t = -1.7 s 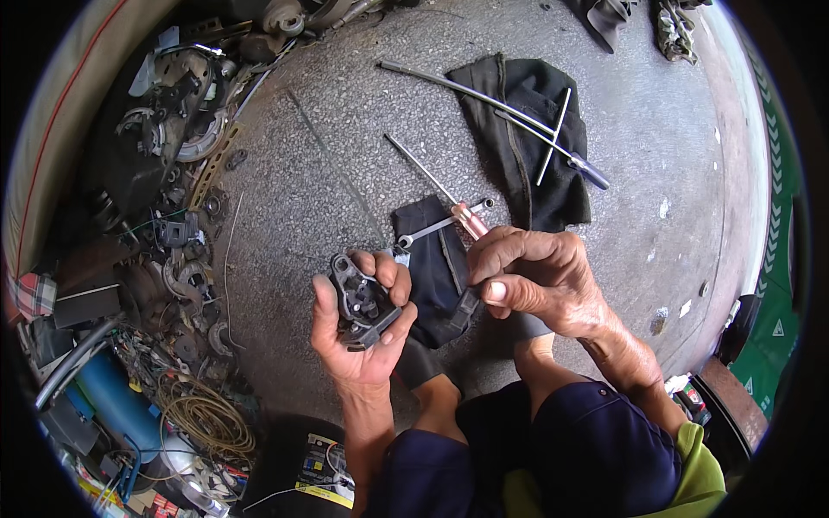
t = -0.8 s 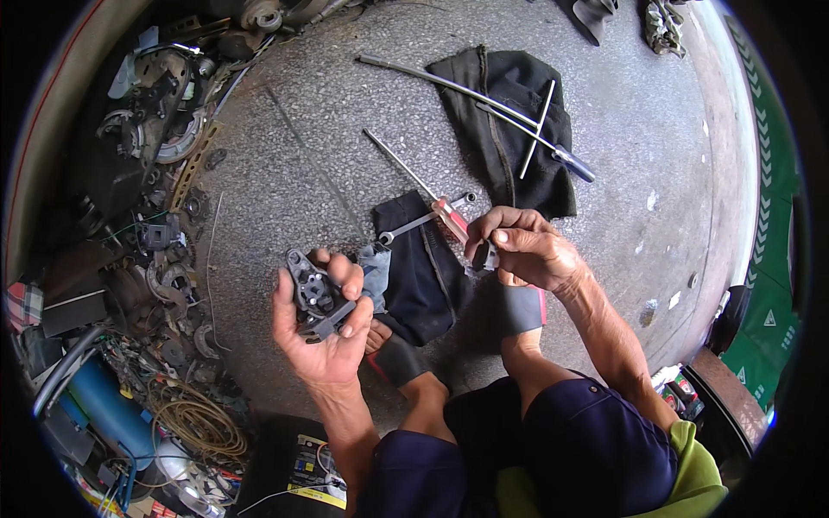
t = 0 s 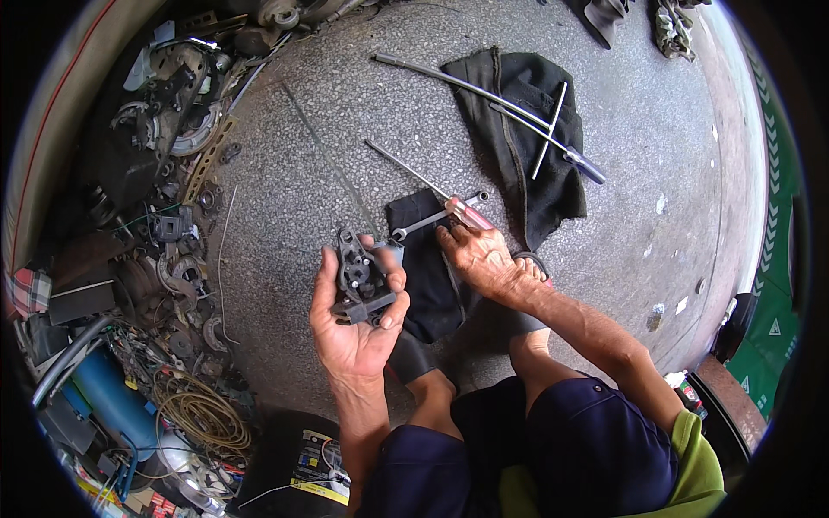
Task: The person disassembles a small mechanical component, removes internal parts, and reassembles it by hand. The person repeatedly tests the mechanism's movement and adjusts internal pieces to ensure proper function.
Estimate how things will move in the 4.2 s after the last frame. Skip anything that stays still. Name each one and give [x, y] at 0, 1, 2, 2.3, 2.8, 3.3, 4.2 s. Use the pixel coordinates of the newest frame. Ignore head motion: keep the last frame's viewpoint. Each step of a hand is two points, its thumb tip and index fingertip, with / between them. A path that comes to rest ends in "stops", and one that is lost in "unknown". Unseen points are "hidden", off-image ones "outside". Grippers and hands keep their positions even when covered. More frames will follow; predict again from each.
black plastic mechanism housing: [361, 278] [385, 277] [390, 276] [382, 273] [380, 270] [388, 272] [393, 269]
small metal coil spring: hidden [425, 265] [447, 269] [449, 269] [448, 265] [418, 276] [415, 272]
left hand: [316, 253]/[363, 239] [332, 270]/[373, 233] [342, 262]/[383, 239] [339, 263]/[376, 241] [336, 260]/[372, 240] [342, 260]/[371, 249] [358, 257]/[387, 249]
right hand: [457, 248]/[444, 229] [443, 266]/[421, 256] [470, 248]/[444, 262] [470, 253]/[446, 264] [469, 252]/[445, 260] [442, 295]/[429, 268] [435, 305]/[428, 271]

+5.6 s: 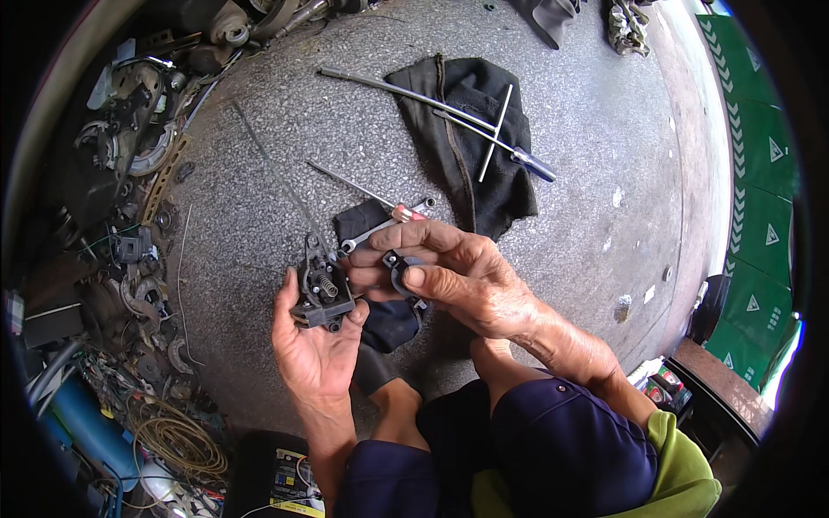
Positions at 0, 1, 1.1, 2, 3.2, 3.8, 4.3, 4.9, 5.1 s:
black plastic mechanism housing: [321, 285] [329, 287] [330, 286] [347, 285] [342, 284] [343, 286] [343, 287] [346, 290] [349, 292]
small black plastic slider cap: [404, 276] [394, 287] [395, 287] [387, 281] [388, 286] [396, 278] [390, 266] [383, 279] [387, 273]
small metal coil spring: [328, 286] [345, 289] [345, 289] hidden hidden [365, 288] hidden hidden hidden
left hand: [282, 275]/[310, 265] [293, 277]/[329, 262] [292, 278]/[328, 261] [305, 280]/[344, 261] [316, 288]/[331, 253] [306, 288]/[332, 261] [305, 287]/[342, 274] [313, 282]/[348, 274] [313, 283]/[348, 272]
right hand: [409, 274]/[374, 238] [416, 307]/[380, 255] [415, 310]/[383, 255] [403, 315]/[395, 252] [403, 326]/[394, 249] [410, 315]/[405, 247] [400, 298]/[400, 238] [402, 311]/[394, 251] [402, 296]/[394, 243]

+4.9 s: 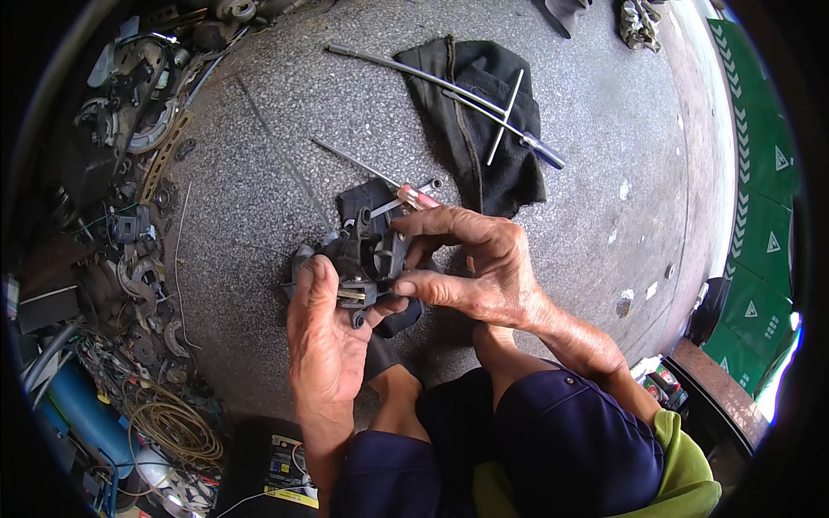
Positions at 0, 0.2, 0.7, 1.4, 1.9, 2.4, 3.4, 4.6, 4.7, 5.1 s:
black plastic mechanism housing: [350, 268] [353, 269] [344, 272] [346, 265] [342, 269] [336, 276] [333, 277] [359, 278] [364, 289] [363, 310]
small black plastic slider cap: [390, 256] [395, 250] [411, 242] [388, 273] [383, 283] [380, 296] [402, 281] [453, 329] [465, 333] [441, 350]
small metal coil spring: hidden hidden [371, 272] hidden hidden hidden [338, 290] [376, 295] [384, 310] [392, 322]
left hand: [315, 258]/[353, 251] [315, 259]/[352, 249] [295, 276]/[333, 244] [317, 268]/[344, 243] [388, 312]/[320, 234] [379, 323]/[311, 236] [291, 288]/[335, 231] [364, 316]/[340, 244] [376, 334]/[337, 246] [391, 367]/[326, 253]
right hand: [408, 291]/[402, 228] [409, 275]/[402, 219] [428, 266]/[399, 206] [407, 310]/[398, 236] [409, 325]/[392, 256] [406, 345]/[394, 282] [426, 288]/[417, 248] [476, 330]/[469, 284] [490, 328]/[480, 283] [465, 355]/[462, 315]

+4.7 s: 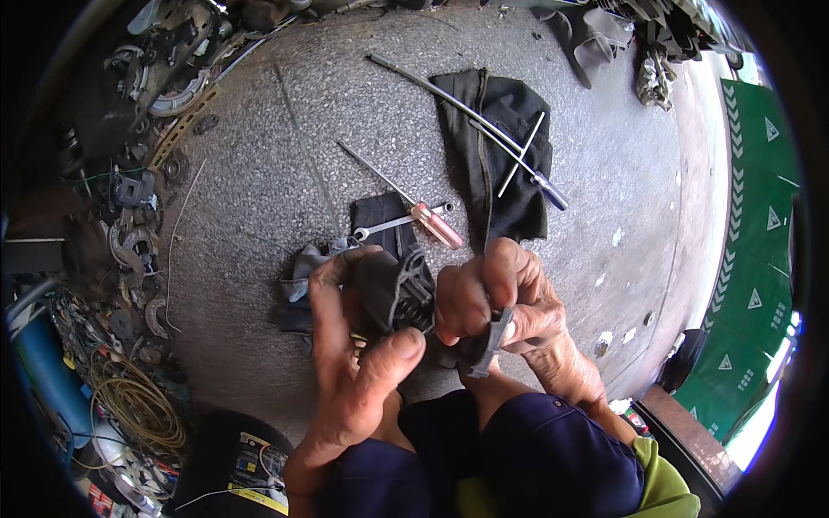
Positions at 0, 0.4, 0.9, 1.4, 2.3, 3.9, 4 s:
black plastic mechanism housing: [394, 293] [395, 311] [402, 316] [400, 316] [406, 375] [403, 361] [403, 360]
small black plastic slider cap: [488, 342] [466, 356] [465, 343] [465, 342] [472, 423] [447, 423] [447, 422]
small metal coil spring: [411, 315] [422, 326] hidden hidden hidden [452, 398] [452, 397]
left hand: [406, 336]/[367, 249] [420, 368]/[360, 253] [425, 377]/[361, 255] [423, 369]/[346, 258] [420, 407]/[354, 302] [423, 427]/[340, 275] [420, 424]/[340, 276]
right hand: [513, 339]/[505, 299] [488, 361]/[490, 325] [490, 346]/[501, 306] [489, 349]/[500, 318] [554, 424]/[501, 426] [504, 435]/[497, 428] [504, 435]/[495, 428]

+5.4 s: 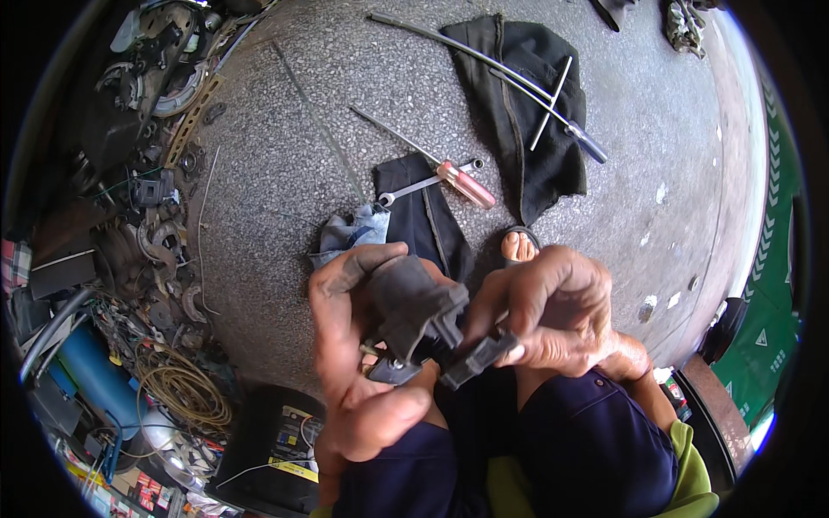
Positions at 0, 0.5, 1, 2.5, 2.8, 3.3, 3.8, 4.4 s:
black plastic mechanism housing: [412, 312] [409, 283] [400, 280] [419, 282] [418, 285] [413, 307] [409, 309] [415, 305]
small black plastic slider cap: [477, 359] [462, 301] [440, 301] [476, 306] [479, 338] [453, 361] [455, 356] [462, 340]
left hand: [422, 394]/[371, 234] [475, 335]/[385, 225] [456, 321]/[379, 222] [437, 351]/[404, 225] [424, 337]/[406, 230] [430, 352]/[398, 238] [421, 354]/[388, 236] [473, 360]/[391, 234]
right hand: [508, 362]/[509, 333] [485, 305]/[486, 258] [467, 302]/[463, 266] [499, 316]/[502, 275] [520, 354]/[512, 330] [502, 396]/[496, 377] [489, 374]/[480, 351] [480, 358]/[476, 316]

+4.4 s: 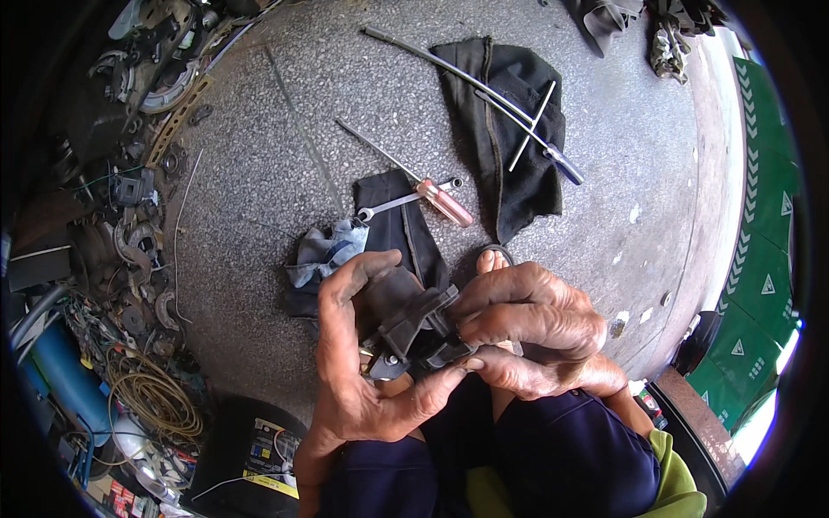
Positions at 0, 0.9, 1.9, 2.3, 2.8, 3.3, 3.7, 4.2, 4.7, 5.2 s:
black plastic mechanism housing: [403, 319] [391, 310] [371, 286] [386, 280] [382, 281] [376, 281] [375, 286] [384, 280] [377, 271] [373, 293]
small black plastic slider cap: [449, 354] [420, 344] [380, 284] [393, 271] [392, 270] [402, 294] [425, 314] [401, 283] [409, 294] [473, 284]
left hand: [459, 373]/[381, 248] [411, 357]/[385, 254] [343, 263]/[379, 256] [345, 263]/[395, 265] [354, 274]/[386, 267] [360, 297]/[358, 245] [384, 314]/[351, 237] [361, 276]/[387, 246] [368, 296]/[363, 233] [364, 319]/[356, 233]
right hand: [466, 371]/[464, 330] [459, 360]/[444, 327] [400, 289]/[399, 269] [402, 263]/[403, 252] [405, 256]/[407, 252] [422, 298]/[428, 267] [449, 329]/[444, 283] [422, 296]/[424, 265] [434, 314]/[437, 273] [489, 284]/[494, 244]

